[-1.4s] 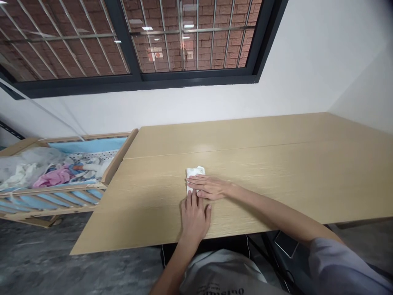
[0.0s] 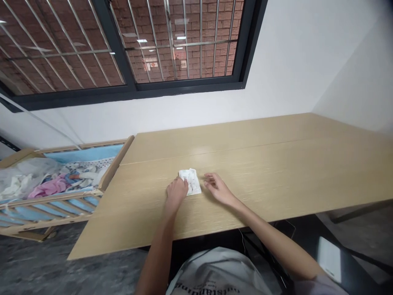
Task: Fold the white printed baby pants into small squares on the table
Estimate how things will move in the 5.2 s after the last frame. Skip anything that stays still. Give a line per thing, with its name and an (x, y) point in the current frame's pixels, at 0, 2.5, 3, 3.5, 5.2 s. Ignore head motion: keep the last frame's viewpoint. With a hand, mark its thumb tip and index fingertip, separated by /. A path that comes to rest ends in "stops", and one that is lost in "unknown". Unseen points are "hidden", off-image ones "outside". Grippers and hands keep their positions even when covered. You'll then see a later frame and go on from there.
white printed baby pants: hidden (105, 293) (100, 293) (142, 242) (198, 182)
right hand: (205, 183)/(204, 177) (140, 275)/(136, 271) (135, 277)/(135, 273) (171, 212)/(169, 202) (207, 152)/(206, 151)

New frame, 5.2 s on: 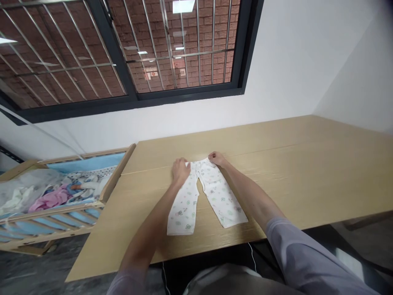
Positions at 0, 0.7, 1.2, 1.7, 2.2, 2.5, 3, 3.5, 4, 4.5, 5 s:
white printed baby pants: (201, 190) (198, 191) (199, 192) (190, 195) (183, 200) (183, 201) (183, 199) (183, 199) (183, 199) (183, 199) (189, 203)
left hand: (191, 166)/(188, 165) (251, 224)/(244, 216) (237, 214)/(239, 217) (193, 218)/(198, 222) (171, 229)/(173, 239) (166, 233)/(168, 239) (195, 252)/(190, 233) (194, 253)/(192, 231) (192, 254)/(192, 232) (198, 256)/(194, 234) (188, 255)/(191, 242)
right hand: (209, 159)/(209, 157) (207, 159)/(209, 159) (206, 159)/(208, 159) (192, 157)/(192, 156) (177, 165)/(177, 164) (176, 163)/(176, 164) (175, 232)/(164, 221) (179, 212)/(170, 200) (181, 176)/(177, 169) (181, 184)/(176, 176) (208, 256)/(199, 236)

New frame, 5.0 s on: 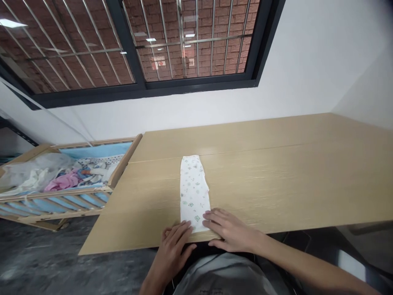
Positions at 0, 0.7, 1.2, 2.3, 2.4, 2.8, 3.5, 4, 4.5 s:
white printed baby pants: (195, 193) (198, 182) (194, 175) (195, 175) (195, 175) (195, 175) (195, 175) (198, 179) (196, 171)
left hand: (190, 242)/(194, 230) (188, 189)/(192, 188) (186, 159)/(187, 158) (202, 202)/(194, 191) (202, 202)/(195, 191) (202, 202)/(195, 191) (182, 195)/(187, 195) (184, 194)/(186, 196) (182, 166)/(185, 166)
right hand: (210, 244)/(202, 225) (209, 185)/(207, 186) (199, 157)/(198, 158) (188, 186)/(179, 178) (188, 177)/(181, 168) (190, 165)/(184, 159) (208, 188)/(207, 187) (212, 188)/(210, 189) (205, 161)/(204, 163)

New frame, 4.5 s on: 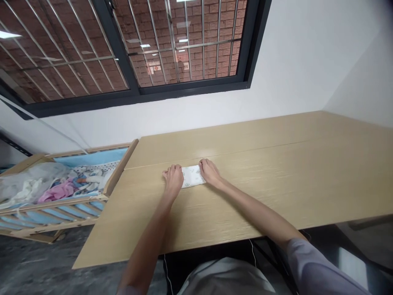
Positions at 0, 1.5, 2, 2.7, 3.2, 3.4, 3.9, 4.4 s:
white printed baby pants: (193, 175) (194, 178) (191, 176) (194, 181) (196, 186) stops
left hand: (179, 170)/(181, 170) (192, 188)/(185, 173) (187, 183)/(188, 183) (185, 185)/(184, 184) (189, 191)/(186, 194) (200, 200)/(194, 191) (212, 214)/(203, 205) (211, 213)/(201, 198)
right hand: (201, 165)/(200, 166) (201, 177)/(202, 167) (199, 186)/(198, 172) (194, 170)/(193, 162) (194, 177)/(193, 169) (189, 178)/(186, 168) (192, 209)/(180, 197) (190, 182)/(184, 172)

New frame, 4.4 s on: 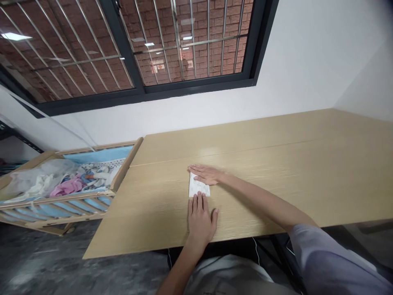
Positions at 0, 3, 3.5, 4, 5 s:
white printed baby pants: hidden (154, 274) (116, 287) (154, 240) (199, 192)
right hand: (194, 179)/(188, 169) (162, 277)/(159, 265) (149, 287)/(144, 284) (183, 215)/(181, 206) (210, 152)/(209, 152)

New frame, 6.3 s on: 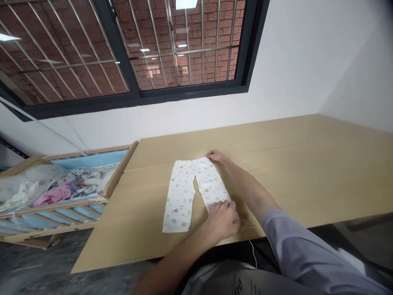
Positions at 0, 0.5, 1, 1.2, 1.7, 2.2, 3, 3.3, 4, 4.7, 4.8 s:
white printed baby pants: (194, 193) (195, 193) (192, 192) (187, 192) (181, 196) (180, 199) (180, 196) (180, 196) (180, 196) (190, 205) (191, 208)
left hand: (243, 221)/(234, 212) (241, 221)/(237, 219) (218, 206)/(218, 213) (202, 209)/(201, 218) (169, 218)/(169, 228) (162, 228)/(161, 242) (187, 247)/(186, 228) (187, 248)/(187, 228) (185, 247)/(186, 228) (181, 254)/(189, 247) (179, 257)/(190, 252)
right hand: (206, 156)/(207, 157) (205, 159)/(206, 158) (200, 155)/(202, 154) (193, 153)/(196, 152) (180, 157)/(181, 156) (175, 160)/(175, 159) (174, 221)/(164, 208) (176, 192)/(170, 182) (177, 174)/(173, 165) (206, 253)/(197, 243) (210, 253)/(199, 249)

